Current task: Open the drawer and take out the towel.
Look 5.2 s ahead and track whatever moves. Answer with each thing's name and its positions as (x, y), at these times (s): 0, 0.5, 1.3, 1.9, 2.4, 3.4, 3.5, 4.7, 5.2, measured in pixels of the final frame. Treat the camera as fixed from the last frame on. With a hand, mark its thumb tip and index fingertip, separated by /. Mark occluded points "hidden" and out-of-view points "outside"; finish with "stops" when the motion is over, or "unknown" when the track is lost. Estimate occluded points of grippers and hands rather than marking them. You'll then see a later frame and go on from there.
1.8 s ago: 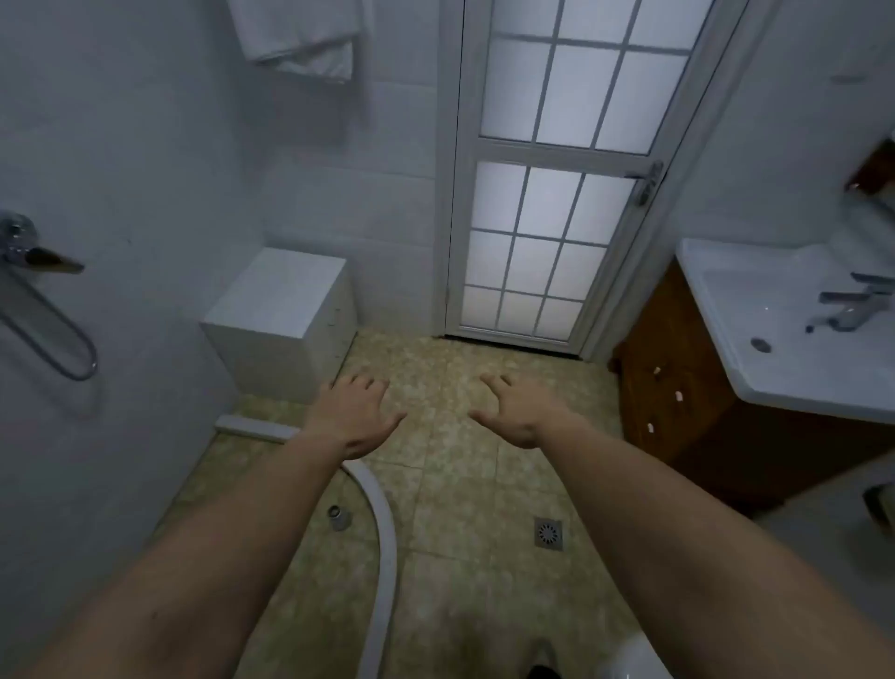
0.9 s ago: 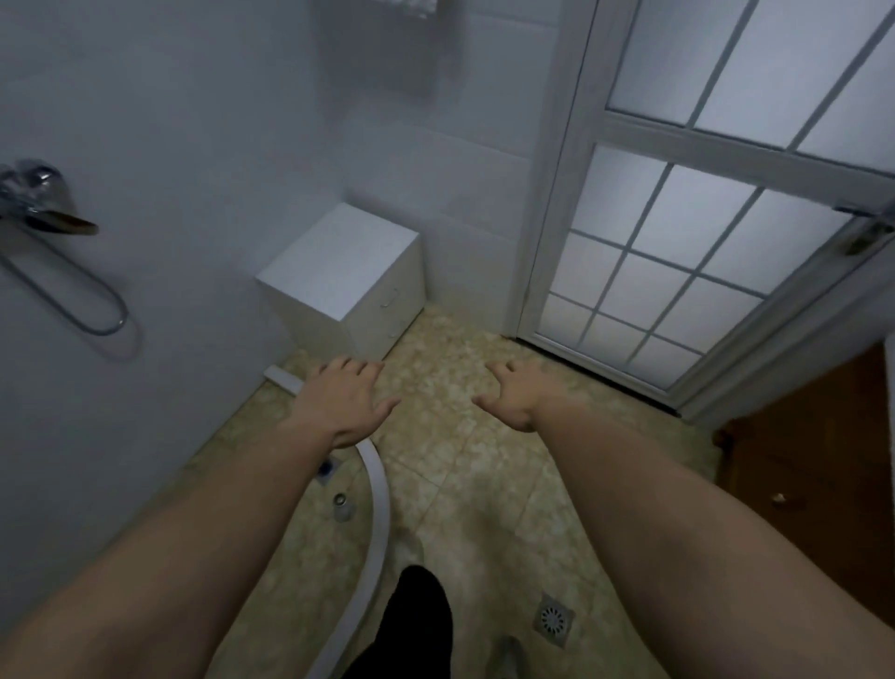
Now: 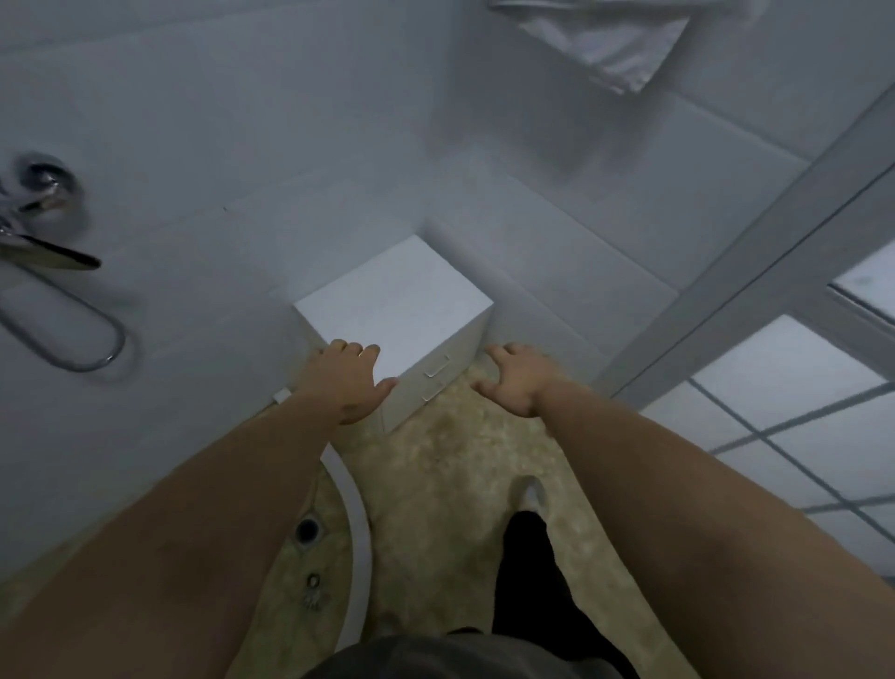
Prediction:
white cabinet drawer: (438, 361) (438, 361) (438, 361) (438, 361) (435, 366) (461, 382) (436, 365) stops
bunch of crumpled white towels: hidden hidden hidden hidden hidden (444, 365) (444, 365) (448, 381) (424, 328)
left hand: (394, 375)/(371, 349) (451, 309)/(419, 297) (409, 326)/(390, 319) (414, 351)/(395, 337) (405, 344)/(396, 327) (414, 357)/(398, 340) (419, 370)/(402, 354) (443, 381)/(437, 370) (416, 335)/(411, 314)
right hand: (472, 378)/(488, 339) (497, 313)/(491, 290) (440, 351)/(435, 334) (427, 380)/(427, 365) (428, 381)/(431, 375) (457, 396)/(459, 394) (459, 383)/(461, 382) (450, 376)/(445, 368) (427, 324)/(421, 309)

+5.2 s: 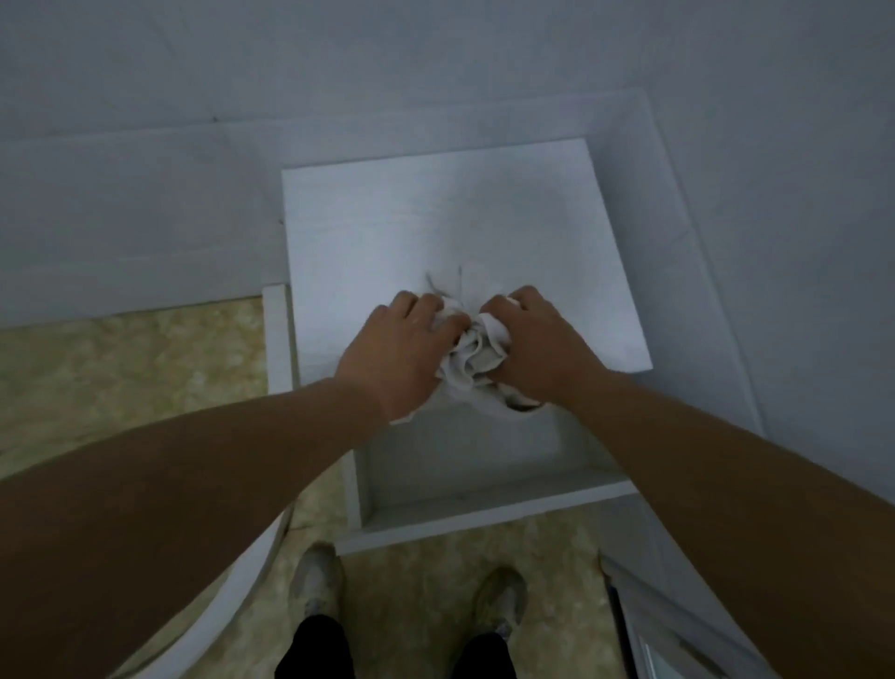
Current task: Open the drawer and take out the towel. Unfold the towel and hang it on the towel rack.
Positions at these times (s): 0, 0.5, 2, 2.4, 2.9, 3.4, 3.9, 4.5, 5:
bunch of crumpled white towels: (471, 357) (467, 305) (467, 305) (461, 298) (462, 300) (486, 224) hidden hidden hidden
left hand: (436, 374)/(454, 322) (432, 348)/(407, 282) (406, 368)/(393, 308) (438, 332)/(436, 270) (446, 343)/(439, 297) (480, 273)/(476, 171) unknown
right hand: (474, 366)/(483, 321) (472, 425)/(483, 362) (459, 388)/(471, 330) (453, 348)/(482, 270) (459, 341)/(472, 301) (488, 266)/(507, 182) unknown

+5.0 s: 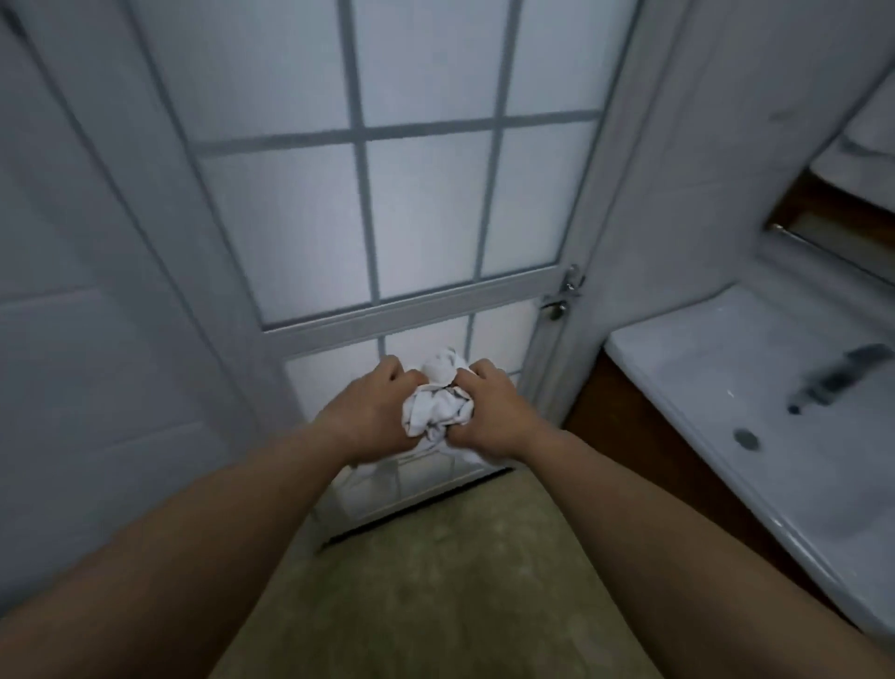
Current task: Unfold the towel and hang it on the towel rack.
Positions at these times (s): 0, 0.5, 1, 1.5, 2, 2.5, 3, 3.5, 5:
bunch of crumpled white towels: (436, 406) (815, 379) (872, 301) (850, 310) (786, 375) stops
small white towel: hidden hidden hidden hidden hidden (746, 395) (746, 399) (837, 315) (881, 230)
left hand: (441, 438)/(427, 393) (801, 400)/(790, 356) (859, 320)/(870, 291) (824, 322)/(832, 310) (758, 360)/(764, 348) (714, 383)/(714, 377) (727, 393)/(732, 388) (874, 264)/(862, 268) outside
right hand: (445, 435)/(442, 391) (806, 400)/(813, 369) (856, 329)/(882, 301) (828, 336)/(857, 324) (795, 403)/(819, 394) (750, 410)/(753, 409) (761, 404)/(752, 408) (890, 267)/(874, 273) outside

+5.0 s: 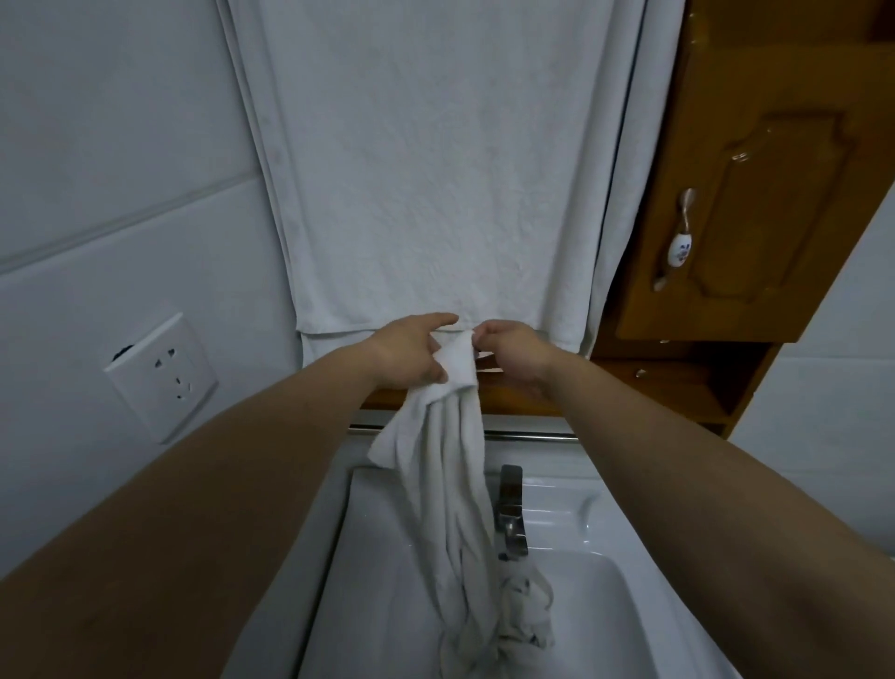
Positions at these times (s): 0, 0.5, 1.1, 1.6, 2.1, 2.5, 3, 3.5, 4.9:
small white towel: (447, 469) (453, 476) (438, 458) (456, 469) (445, 446) (448, 446) (484, 456) (458, 438) (477, 448)
left hand: (447, 377)/(458, 320) (465, 353)/(448, 365) (442, 329)/(435, 330) (461, 343)/(441, 354) (432, 280)/(425, 310) (384, 296)/(376, 326) (463, 349)/(457, 329) (411, 315)/(401, 326) (461, 348)/(440, 363)
right hand: (471, 339)/(465, 348) (449, 324)/(448, 332) (459, 340)/(454, 342) (454, 332)/(455, 338) (456, 343)/(459, 350) (467, 384)/(475, 401) (458, 339)/(451, 341) (471, 366)/(469, 360) (484, 374)/(488, 372)

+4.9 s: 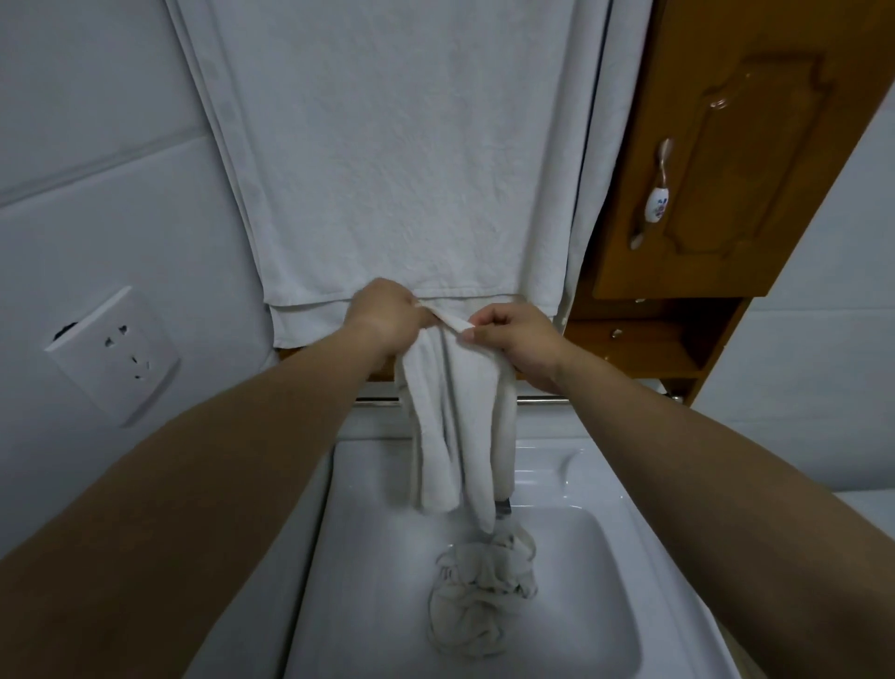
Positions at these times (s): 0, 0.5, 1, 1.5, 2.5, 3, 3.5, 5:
small white towel: (459, 413) (423, 403) (433, 450) (479, 425) (486, 475) (455, 439) (496, 486) (461, 460)
left hand: (438, 314)/(418, 330) (316, 304)/(280, 307) (368, 327)/(335, 276) (435, 302)/(452, 307) (455, 329)/(426, 277) (455, 335)/(456, 295) (481, 358)/(495, 287) (453, 341)/(467, 364)
right hand: (462, 339)/(467, 337) (482, 374)/(499, 393) (480, 329)/(472, 326) (472, 332)/(448, 299) (465, 336)/(453, 336) (474, 350)/(464, 342) (482, 370)/(465, 362) (466, 335)/(456, 333)

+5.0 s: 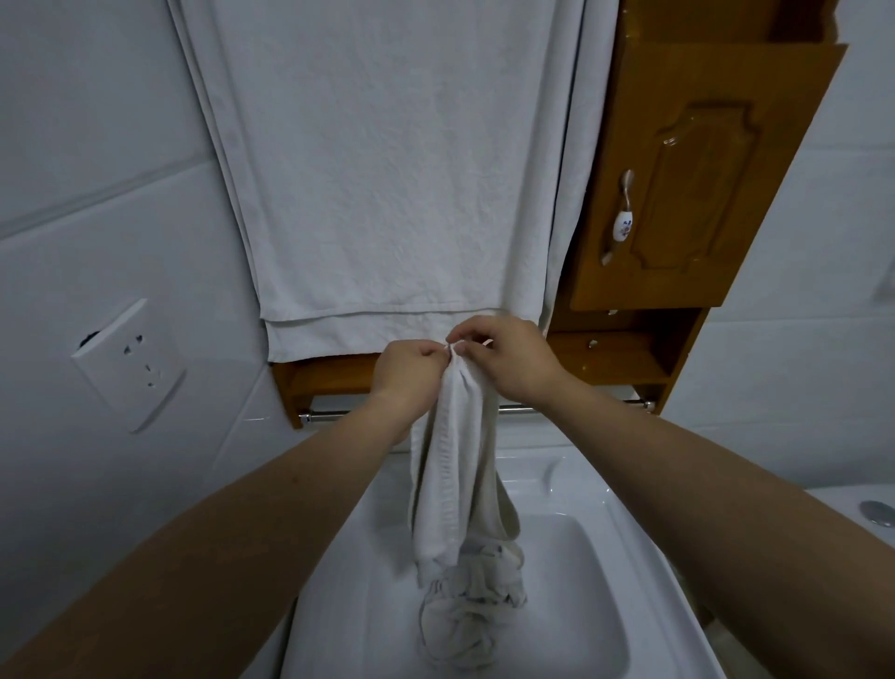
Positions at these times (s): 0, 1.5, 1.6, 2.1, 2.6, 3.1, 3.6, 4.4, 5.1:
small white towel: (456, 459) (505, 449) (500, 448) (472, 417) (491, 443) (495, 421) (450, 449) (453, 428) (439, 445)
left hand: (446, 349)/(459, 370) (473, 383)/(478, 384) (474, 381)/(474, 390) (450, 361)/(449, 371) (457, 371)/(435, 393) (428, 420)/(417, 442) (373, 397)/(372, 411) (397, 350)/(365, 381) (435, 326)/(434, 361)
right hand: (458, 342)/(449, 341) (483, 299)/(474, 304) (487, 295)/(477, 300) (513, 305)/(505, 304) (514, 292)/(506, 290) (539, 271)/(532, 270) (532, 347)/(528, 344) (561, 329)/(553, 330) (450, 346)/(451, 329)

